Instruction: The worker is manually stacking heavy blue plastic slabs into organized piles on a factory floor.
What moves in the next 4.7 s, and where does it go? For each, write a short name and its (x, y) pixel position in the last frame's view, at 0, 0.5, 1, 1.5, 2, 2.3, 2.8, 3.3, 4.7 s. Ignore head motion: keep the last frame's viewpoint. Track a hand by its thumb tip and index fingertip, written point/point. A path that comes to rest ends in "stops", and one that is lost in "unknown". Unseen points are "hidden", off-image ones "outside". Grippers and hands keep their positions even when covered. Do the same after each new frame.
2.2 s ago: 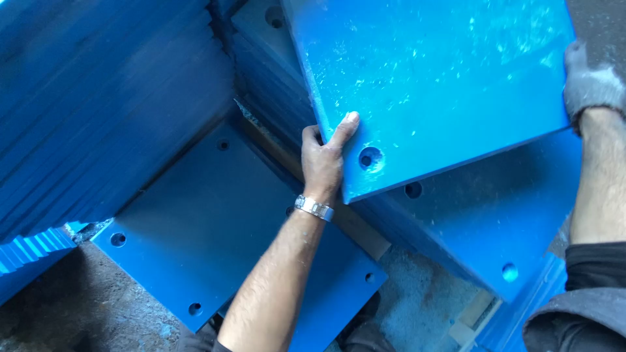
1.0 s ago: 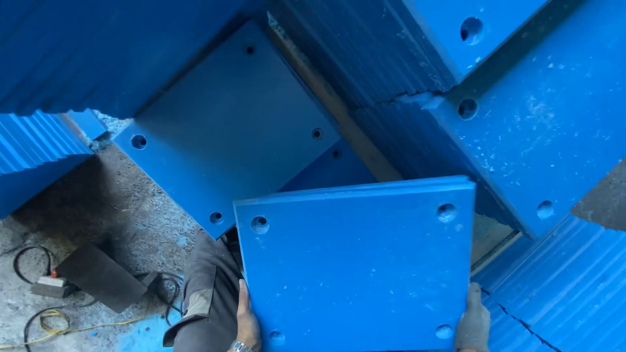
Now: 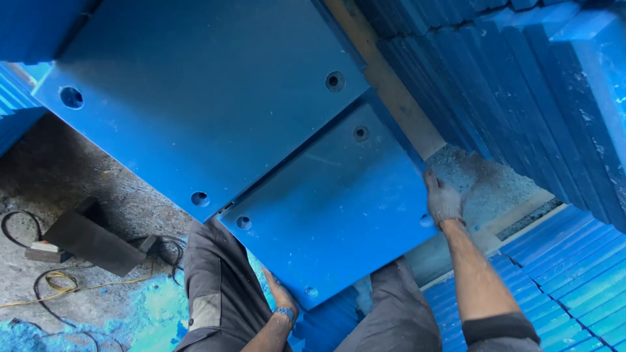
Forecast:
blue plastic slabs with corner holes: outside outside outside outside outside outside outside (454, 43) (260, 126)
left hand: (263, 270)/(273, 262) (257, 264)/(274, 262) (182, 187)/(202, 191) (230, 134)/(201, 115) outside outside outside (275, 168)/(268, 149) (115, 203)/(149, 194)
right hand: (428, 173)/(430, 185) (419, 162)/(422, 161) (338, 82)/(360, 95) (394, 68)/(421, 21) unknown

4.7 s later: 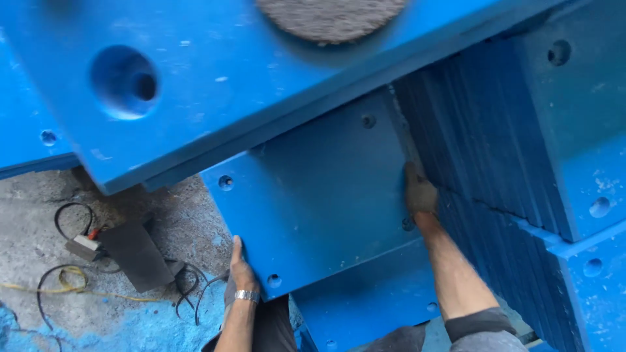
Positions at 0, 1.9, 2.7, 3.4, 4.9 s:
blue plastic slabs with corner holes: (315, 200) (248, 206) (248, 206) (248, 206) hidden
blue plastic slabs with corner holes: (587, 108) (596, 111) (453, 168) (404, 206) (312, 207)
left hand: (235, 240)/(247, 238) (575, 147)/(481, 126) (373, 229)/(348, 207) (306, 261)/(306, 243) (212, 227)/(226, 221)
right hand: (411, 177)/(409, 166) outside (613, 98)/(614, 116) (542, 139)/(542, 131) (414, 190)/(424, 197)

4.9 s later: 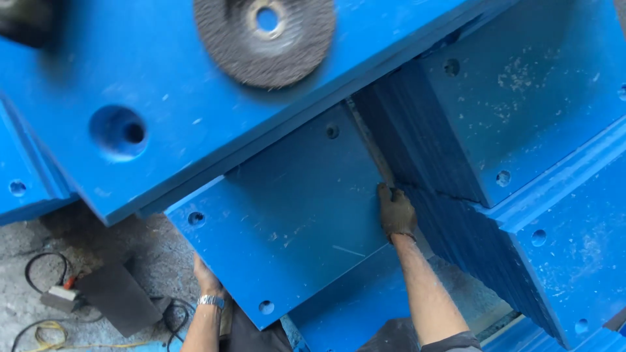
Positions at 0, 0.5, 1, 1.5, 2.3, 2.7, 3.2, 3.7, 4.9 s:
blue plastic slabs with corner holes: (533, 88) (533, 88) (533, 88) (504, 90) (496, 93) (430, 136) (337, 195) (302, 207) (320, 193)
left hand: (197, 249)/(211, 241) (310, 210)/(289, 193) (384, 159)/(373, 147) (386, 158)/(372, 146) (443, 149)/(410, 148) (378, 193)/(354, 186) (274, 251)/(268, 248) (213, 278)/(213, 269) (210, 244)/(221, 244)
right hand: (382, 186)/(393, 191) (458, 149)/(478, 133) (570, 38)/(606, 31) (602, 3)/(608, 18) (577, 6)/(587, 27) (518, 48)/(526, 67) (418, 110)/(435, 125) (384, 138)/(406, 147) (417, 149)/(423, 148)

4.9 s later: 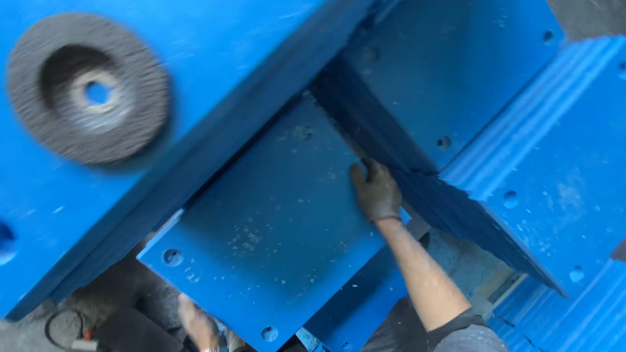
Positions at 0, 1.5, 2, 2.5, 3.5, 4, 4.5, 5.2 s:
blue plastic slabs with corner holes: (274, 230) (320, 241) stops
blue plastic slabs with corner holes: (567, 176) (567, 176) (567, 176) (556, 201) (537, 244) (474, 294) (408, 293) (399, 276)
left hand: (190, 295)/(203, 290) (376, 252)/(352, 218) (373, 249)/(361, 212) (534, 260)/(491, 242) (464, 314)/(453, 298) outside/(392, 338) (367, 332)/(364, 339) (352, 323)/(353, 322)

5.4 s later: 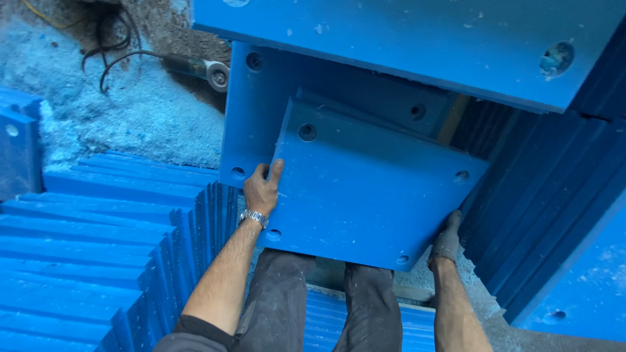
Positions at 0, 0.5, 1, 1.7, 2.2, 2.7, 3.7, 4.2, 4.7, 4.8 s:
blue plastic slabs with corner holes: (367, 186) (342, 181) (325, 149) (336, 150) stops
blue plastic slabs with corner holes: (592, 279) (592, 279) (592, 279) (592, 279) (592, 279) outside (604, 308) (452, 293) (335, 210) (337, 194)
left hand: (280, 164)/(273, 173) (243, 152)/(249, 165) (187, 113)/(200, 125) (234, 116)/(242, 126) (395, 245)/(383, 229) (591, 273)/(538, 229) (482, 275)/(441, 255) (332, 259)/(334, 255) (197, 190)/(219, 194) (203, 169)/(223, 175)
right hand: (454, 211)/(455, 218) (446, 199)/(427, 187) (418, 179)/(419, 180) (448, 184)/(422, 195) (505, 302)/(543, 288) outside outside (549, 325)/(537, 307) (439, 243)/(443, 233) (445, 227)/(446, 218)

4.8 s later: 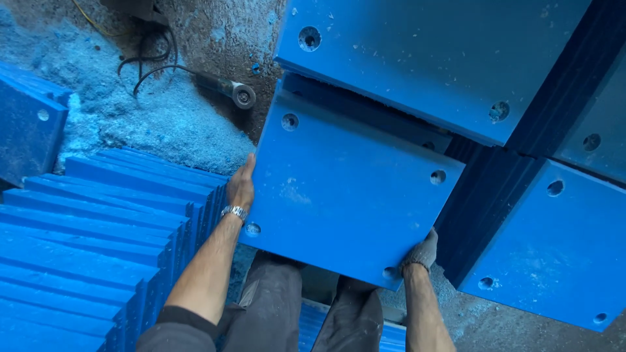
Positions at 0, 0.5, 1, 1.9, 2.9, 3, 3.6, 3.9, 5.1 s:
blue plastic slabs with corner holes: (347, 191) (351, 160) (351, 160) (351, 160) (351, 160) (351, 160) (351, 160) hidden hidden
blue plastic slabs with corner holes: (558, 244) (558, 244) (558, 244) (521, 229) (413, 261) (393, 249) (357, 189) (365, 179) (365, 179)
blue plastic slabs with corner holes: hidden hidden hidden (562, 232) (562, 232) (562, 232) (562, 232) (562, 232) (525, 218)
left hand: (250, 157)/(256, 167) (262, 147)/(262, 169) (417, 263)/(405, 258) (505, 233)/(465, 218) (353, 247)/(341, 246) (327, 238)/(317, 239) (266, 174)/(264, 179) (283, 187)/(274, 189) (494, 214)/(472, 207)
right hand: (425, 231)/(426, 225) (445, 223)/(427, 226) (524, 291)/(534, 295) (619, 289)/(613, 298) (469, 310)/(469, 301) (455, 299)/(455, 292) (446, 240)/(435, 234) (445, 251)/(435, 254) (602, 274)/(593, 284)

